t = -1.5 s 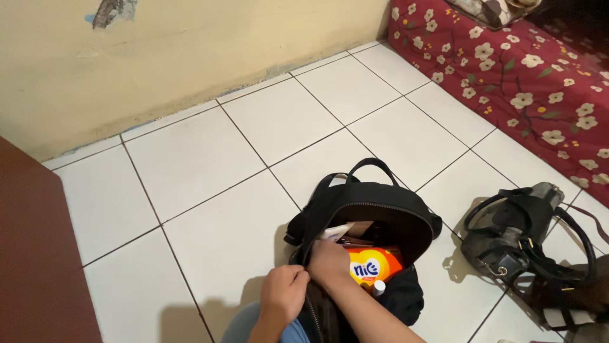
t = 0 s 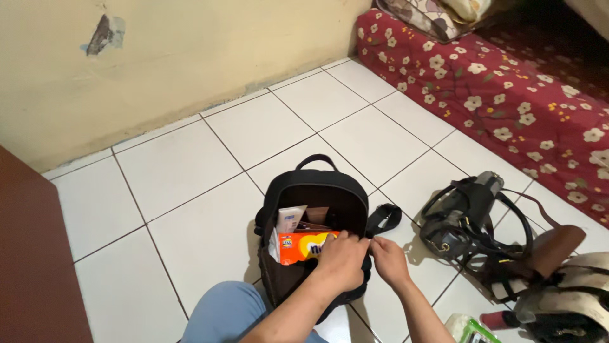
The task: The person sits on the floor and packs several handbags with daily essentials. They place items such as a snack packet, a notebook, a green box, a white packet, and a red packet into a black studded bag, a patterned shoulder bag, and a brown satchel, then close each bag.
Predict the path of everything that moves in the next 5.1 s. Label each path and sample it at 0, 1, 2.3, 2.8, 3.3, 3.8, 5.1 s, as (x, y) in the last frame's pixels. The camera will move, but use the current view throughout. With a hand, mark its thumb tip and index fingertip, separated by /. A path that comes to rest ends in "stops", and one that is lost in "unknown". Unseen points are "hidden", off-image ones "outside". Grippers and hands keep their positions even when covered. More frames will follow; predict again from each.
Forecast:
black studded backpack: (314, 238) (309, 242) (323, 252) (328, 248) (326, 243) (207, 207) (125, 243)
left hand: (355, 265)/(365, 244) (363, 237)/(361, 240) (255, 248)/(255, 260) (310, 236)/(286, 211) (285, 208)/(276, 199) (112, 195)/(95, 192) (193, 228)/(142, 212)
right hand: (371, 243)/(369, 253) (369, 246)/(370, 235) (351, 212)/(354, 203) (355, 248)/(364, 235) (346, 224)/(356, 244) (192, 166)/(204, 170) (219, 215)/(223, 193)

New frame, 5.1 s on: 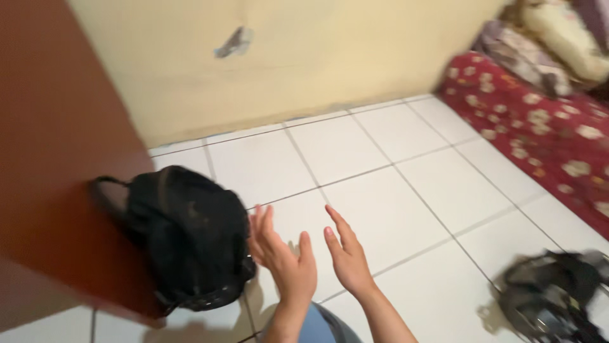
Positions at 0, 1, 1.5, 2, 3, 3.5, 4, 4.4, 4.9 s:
grey patterned handbag with black handles: (550, 297) (582, 288) (561, 280) (427, 297) (455, 335) (442, 326) (453, 327) (441, 325) (448, 331)
left hand: (304, 235)/(269, 209) (562, 312)/(533, 295) (537, 306)/(529, 305) outside outside/(462, 334) (441, 335)/(411, 320) (453, 324)/(419, 287) (450, 323)/(414, 289) (483, 314)/(469, 283)
right hand: (326, 227)/(328, 206) (591, 339)/(588, 340) (555, 316)/(556, 312) outside outside (572, 308)/(562, 306) (537, 245)/(547, 232) (499, 295)/(510, 278) (501, 342)/(519, 314)

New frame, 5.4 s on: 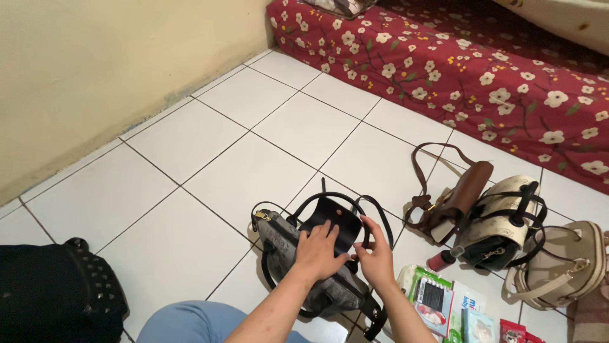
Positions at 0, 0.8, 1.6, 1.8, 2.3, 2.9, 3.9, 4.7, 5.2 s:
grey patterned handbag with black handles: (309, 262) (335, 283) (349, 284) (347, 283) (346, 282) (333, 277) (317, 265) (308, 265) (308, 265)
left hand: (349, 256)/(335, 222) (364, 286)/(363, 273) (288, 259)/(278, 259) (290, 258)/(286, 257) (290, 267)/(293, 255) (310, 290)/(306, 261) (303, 281)/(305, 259) (416, 313)/(412, 295) (416, 301)/(404, 286)
right hand: (355, 245)/(361, 217) (394, 255)/(389, 245) (291, 275)/(290, 251) (286, 273)/(285, 254) (295, 257)/(297, 252) (381, 271)/(383, 262) (399, 262)/(401, 252) (445, 299)/(449, 291) (425, 295)/(443, 292)

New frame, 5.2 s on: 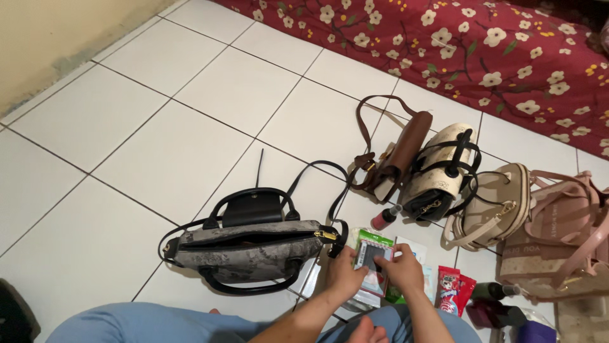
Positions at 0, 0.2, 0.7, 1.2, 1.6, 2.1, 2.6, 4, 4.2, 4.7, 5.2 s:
grey patterned handbag with black handles: (249, 250) (249, 250) (249, 250) (249, 250) (262, 250) (263, 263) (260, 265) (258, 254) stops
card of black hairpins: (372, 257) (372, 255) (379, 257) (388, 249) (333, 224) (273, 233) hidden hidden hidden hidden hidden
small blue spiral notebook: (372, 275) (372, 275) (372, 275) (372, 275) (372, 275) (372, 275) (372, 275) (372, 275) (374, 261) (379, 258) (398, 246)
left hand: (367, 267)/(355, 254) (368, 266)/(355, 255) (369, 273)/(356, 261) (377, 283)/(370, 270) (262, 256)/(255, 238) (252, 292)/(247, 292) (246, 293)/(232, 262) (301, 282)/(299, 257) (360, 299)/(364, 286) (383, 283)/(368, 268) (380, 273)/(365, 244)
right hand: (376, 259)/(393, 253) (381, 259)/(392, 251) (373, 269)/(394, 256) (397, 254)/(398, 251) (341, 228)/(344, 220) (282, 235)/(285, 225) (261, 278)/(261, 270) (360, 245)/(361, 236) (382, 256)/(391, 241) (387, 257)/(391, 255) (412, 245)/(406, 241)

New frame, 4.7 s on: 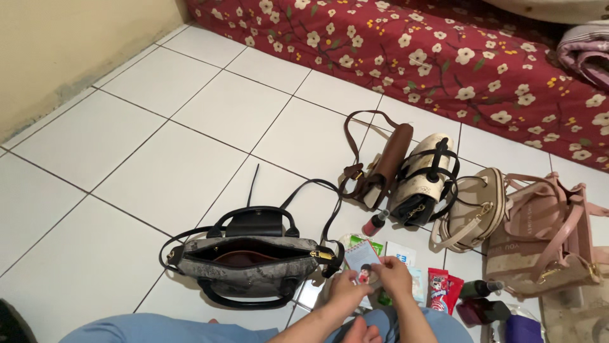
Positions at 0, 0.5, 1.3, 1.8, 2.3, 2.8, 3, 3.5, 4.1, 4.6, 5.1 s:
grey patterned handbag with black handles: (247, 265) (247, 265) (254, 276) (255, 274) (256, 275) (252, 271) (244, 261) (243, 262) (243, 262) (246, 263) (254, 270)
small blue spiral notebook: (364, 264) (377, 250) (239, 264) (225, 281) hidden hidden hidden hidden hidden hidden hidden
white paper card: hidden hidden (352, 276) (352, 276) (352, 276) (352, 276) (352, 276) (356, 259) (363, 254) (275, 233) (241, 272)
left hand: (369, 290)/(356, 276) (363, 277)/(348, 250) (234, 285)/(231, 286) (234, 299)/(226, 265) (233, 301)/(232, 289) (247, 284)/(244, 276) (273, 282)/(267, 263) (362, 289)/(360, 268) (362, 286)/(361, 268) (248, 260)/(248, 254) (229, 282)/(222, 258)
right hand: (374, 265)/(378, 263) (394, 251)/(389, 247) (265, 265)/(264, 254) (265, 285)/(251, 275) (249, 293)/(251, 294) (251, 277)/(247, 273) (273, 265)/(267, 255) (361, 263)/(367, 248) (369, 262)/(375, 252) (292, 238)/(294, 229) (264, 272)/(263, 271)

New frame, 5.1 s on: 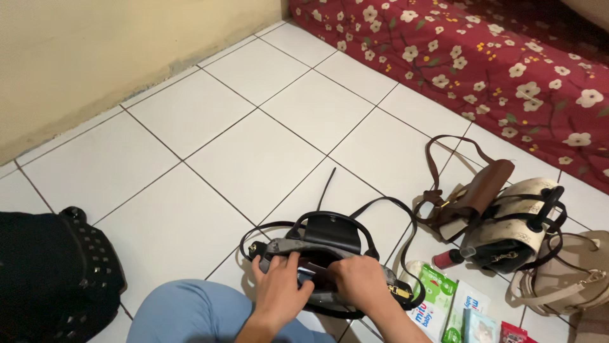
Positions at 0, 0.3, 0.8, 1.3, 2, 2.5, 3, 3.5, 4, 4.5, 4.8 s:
grey patterned handbag with black handles: (324, 272) (323, 270) (314, 261) (316, 260) (316, 260) (318, 259) (321, 266) (321, 275) (329, 278) stops
green baby wipes pack: (431, 301) (431, 301) (431, 301) (426, 287) (452, 282) (396, 244) (327, 256) (310, 271) (304, 278) (299, 268) (298, 274)
left hand: (308, 279)/(301, 254) (308, 277)/(303, 254) (352, 285)/(347, 259) (419, 315)/(414, 284) (451, 312)/(438, 289) (349, 260)/(344, 252) (338, 274)/(318, 262) (323, 317)/(302, 309) (320, 321)/(308, 313) (321, 312)/(307, 306) (324, 316)/(308, 310)
right hand: (338, 277)/(336, 275) (329, 273)/(325, 274) (354, 263)/(345, 250) (426, 288)/(440, 277) (454, 284)/(447, 279) (391, 252)/(392, 242) (343, 265)/(338, 250) (333, 276)/(326, 268) (322, 271)/(324, 271) (320, 275)/(312, 267) (315, 286)/(306, 271)

